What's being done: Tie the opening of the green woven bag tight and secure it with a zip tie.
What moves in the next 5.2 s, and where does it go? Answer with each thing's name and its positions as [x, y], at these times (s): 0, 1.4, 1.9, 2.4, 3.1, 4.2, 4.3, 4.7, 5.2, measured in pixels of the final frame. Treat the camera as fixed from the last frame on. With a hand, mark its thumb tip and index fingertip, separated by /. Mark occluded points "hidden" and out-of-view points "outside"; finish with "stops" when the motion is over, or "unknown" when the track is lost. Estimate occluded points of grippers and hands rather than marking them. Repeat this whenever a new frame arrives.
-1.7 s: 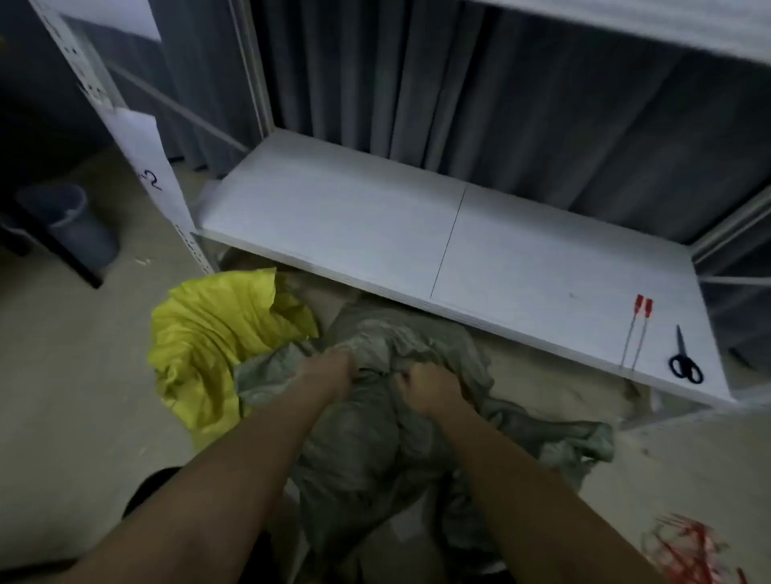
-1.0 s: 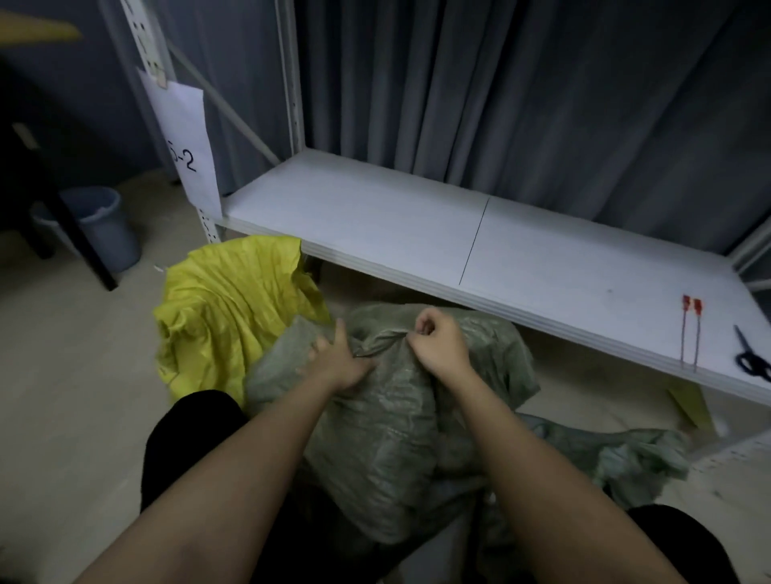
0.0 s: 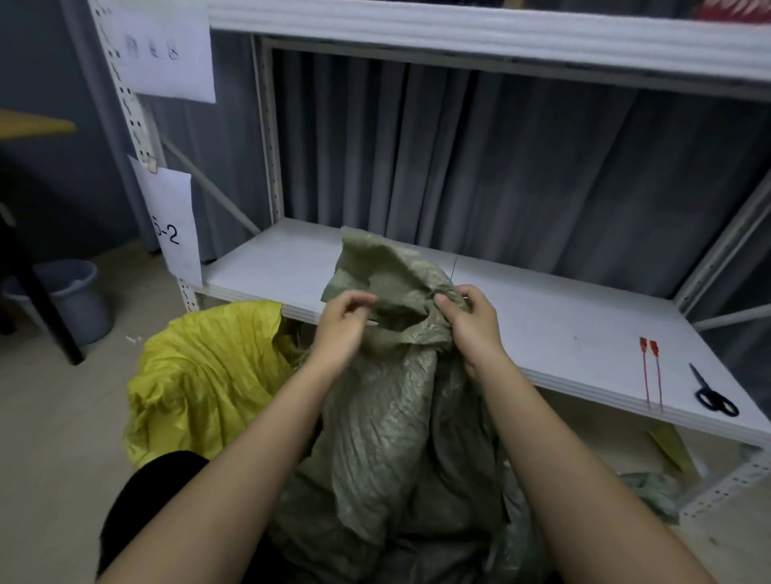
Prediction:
green woven bag: [398, 421] [412, 372] [420, 376] [424, 373] [408, 360] [419, 292] [421, 293] [418, 320] [409, 339]
left hand: [359, 309]/[374, 295] [382, 232]/[389, 205] [427, 292]/[447, 316] [393, 216]/[391, 206] [338, 228]/[327, 197] [423, 87]/[433, 96] [430, 78]/[445, 94] [408, 123]/[423, 120] [374, 121]/[371, 137]
right hand: [436, 295]/[441, 297] [451, 233]/[436, 235] [460, 185]/[440, 201] [494, 240]/[498, 244] [506, 210]/[498, 211] [482, 67]/[460, 89] [460, 76]/[427, 103] [455, 160]/[434, 149] [453, 203]/[466, 223]

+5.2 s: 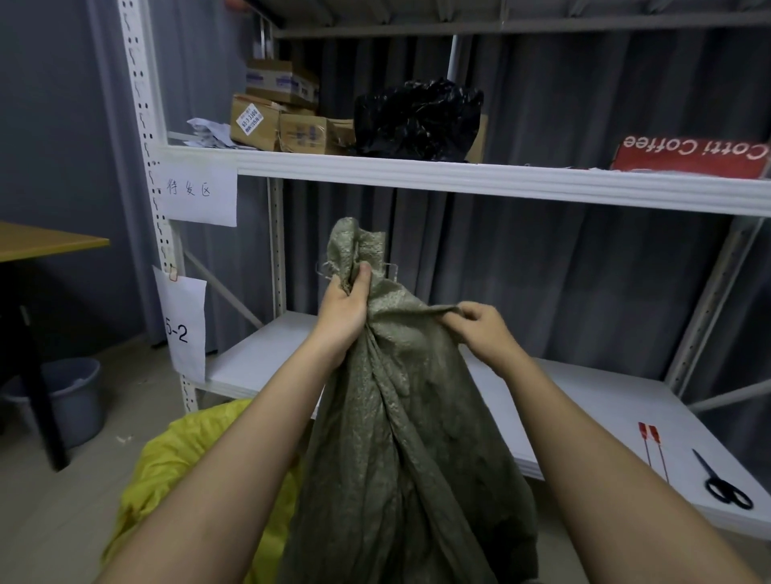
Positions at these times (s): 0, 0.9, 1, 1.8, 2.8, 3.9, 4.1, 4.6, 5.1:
green woven bag: [404, 440] [404, 444] [407, 438] [411, 456] outside outside outside outside outside
left hand: [368, 257]/[366, 264] [360, 290]/[358, 292] [365, 289]/[365, 295] [402, 314]/[399, 301] [358, 525]/[363, 500] [373, 560]/[363, 538] [378, 557]/[372, 536] [386, 553]/[392, 542] [386, 519]/[346, 503]
right hand: [436, 313]/[448, 329] [436, 293]/[437, 300] [453, 267]/[452, 271] [410, 355]/[393, 345] [431, 544]/[425, 521] [474, 567]/[454, 500] [415, 580]/[394, 531] [398, 583]/[391, 553] [438, 526]/[432, 530]

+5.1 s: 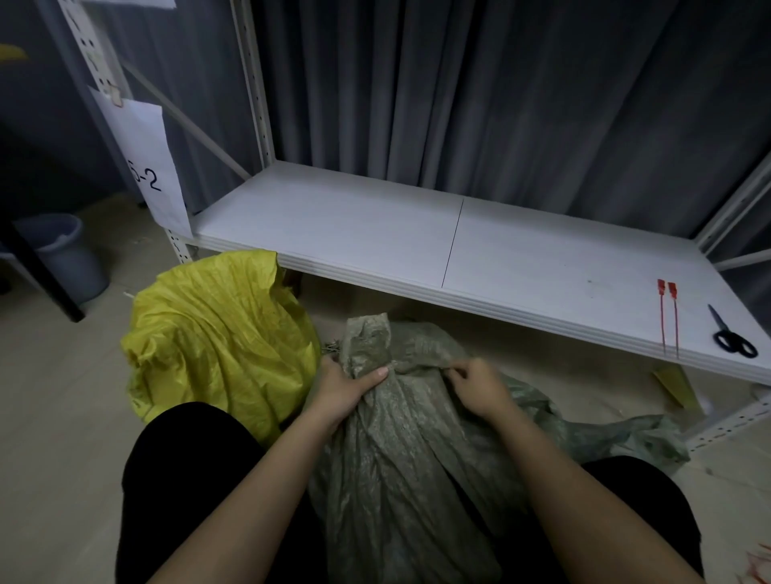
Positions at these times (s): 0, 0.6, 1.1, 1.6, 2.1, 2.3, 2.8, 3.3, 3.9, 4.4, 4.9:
green woven bag: [410, 464] [423, 445] [431, 404] [427, 361] [454, 353] [466, 356] [458, 272] [467, 263] [482, 274] [460, 269] [458, 282]
left hand: [394, 365]/[351, 350] [386, 346]/[375, 332] [405, 266]/[392, 256] [537, 162]/[515, 132] [413, 304]/[387, 278] [442, 277]/[441, 275] [468, 20]/[460, 18] [474, 53]/[456, 79] [549, 96]/[524, 69] outside/[426, 59] [552, 47]/outside
right hand: [446, 370]/[439, 374] [461, 324]/[457, 319] [446, 253]/[447, 247] [430, 248]/[455, 200] [541, 224]/[541, 210] [544, 230]/[535, 214] [533, 111]/[522, 129] [559, 72]/[537, 102] [593, 41]/[587, 93] [583, 46]/[543, 109] [488, 111]/[493, 96]

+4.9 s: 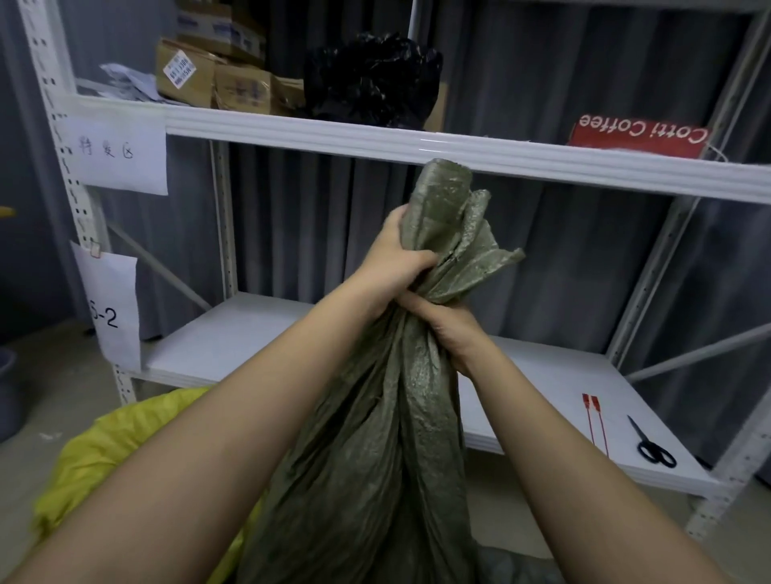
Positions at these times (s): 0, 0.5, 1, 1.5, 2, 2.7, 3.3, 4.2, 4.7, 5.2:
green woven bag: [385, 421] [387, 435] [420, 448] [398, 473] [388, 468] [389, 471] [378, 503] [378, 554] [377, 558] [384, 549]
left hand: [434, 255]/[421, 208] [417, 300]/[373, 282] [455, 348]/[446, 330] [427, 353]/[424, 336] [434, 389]/[367, 326] [404, 348]/[407, 342] [422, 431]/[379, 353] [395, 410]/[397, 394] [408, 504]/[367, 406] [414, 432]/[405, 423]
right hand: [396, 292]/[401, 280] [407, 295]/[408, 296] [441, 298]/[444, 289] [452, 365]/[426, 299] [418, 296]/[411, 293] [453, 335]/[435, 294] [440, 404]/[435, 381] [408, 449]/[415, 382] [423, 419]/[414, 406] [439, 422]/[423, 408]

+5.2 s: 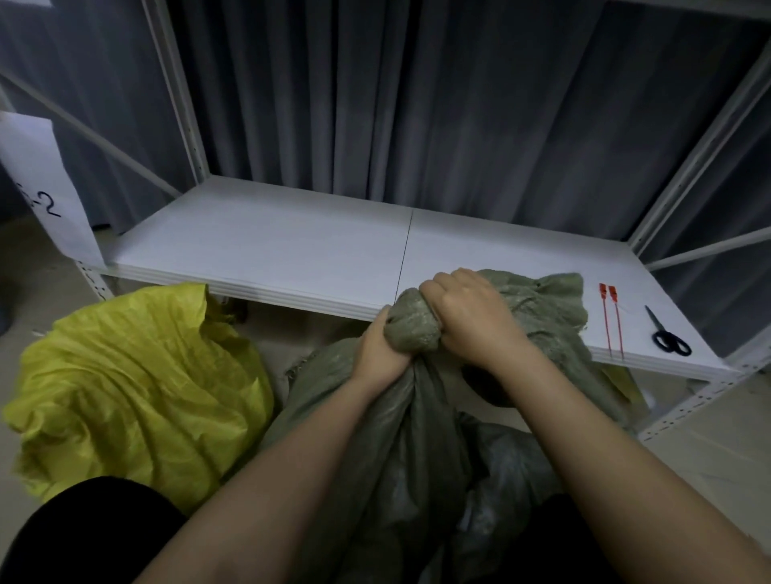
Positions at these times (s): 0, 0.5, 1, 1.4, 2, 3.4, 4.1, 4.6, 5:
green woven bag: [392, 452] [392, 464] [392, 479] [403, 463] [457, 429] [477, 411] [473, 413] [466, 418] [408, 468]
red zip tie: [606, 313] [606, 313] [606, 313] [606, 313] [606, 313] [583, 297] [580, 276] [492, 278] [438, 278]
left hand: [425, 332]/[414, 322] [393, 343]/[394, 332] [390, 348]/[393, 334] [441, 372]/[423, 332] [500, 336]/[470, 313] [493, 324]/[463, 309] [491, 325]/[460, 308] [488, 322]/[458, 299] [426, 339]/[400, 313]
right hand: [455, 321]/[437, 306] [423, 376]/[427, 346] [415, 383]/[438, 338] [457, 363]/[461, 340] [484, 352]/[478, 350] [590, 330]/[588, 334] [595, 300]/[593, 298] [518, 313]/[509, 315] [436, 344]/[435, 339]

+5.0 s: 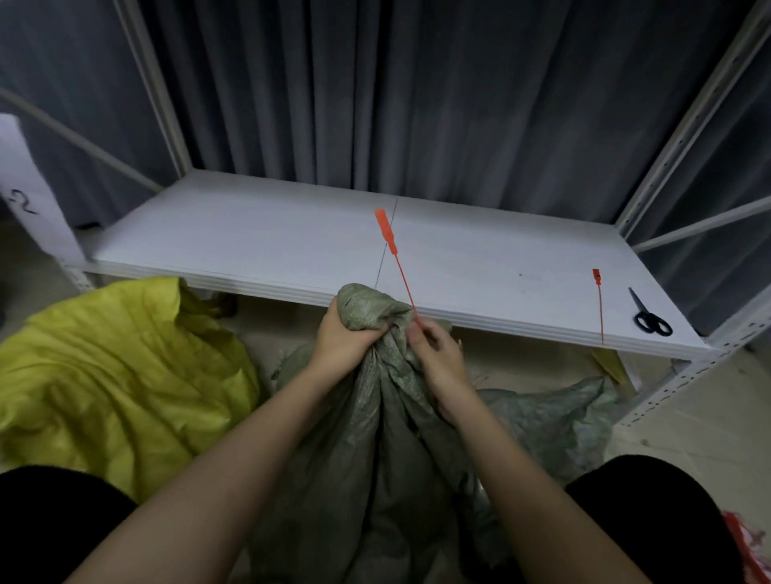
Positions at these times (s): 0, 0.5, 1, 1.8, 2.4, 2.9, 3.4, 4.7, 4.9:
green woven bag: [373, 452] [341, 444] [355, 439] [354, 473] [341, 463] [344, 459] [344, 476] [369, 469] [368, 467]
red zip tie: [399, 263] [336, 290] [341, 304] [369, 318] [337, 343] [330, 344] hidden [355, 379] [351, 379]
left hand: [391, 324]/[367, 299] [365, 338]/[362, 317] [425, 342]/[399, 298] [400, 371]/[380, 334] [323, 341]/[341, 309] [328, 342]/[323, 341] [350, 389]/[343, 376] [376, 378]/[353, 378] [370, 378]/[352, 375]
right hand: [401, 329]/[402, 325] [339, 397]/[351, 354] [371, 363]/[380, 345] [356, 409]/[364, 376] [366, 395]/[376, 374] [366, 393]/[379, 371] [366, 385]/[375, 370] [394, 387]/[390, 372] [390, 378]/[384, 371]

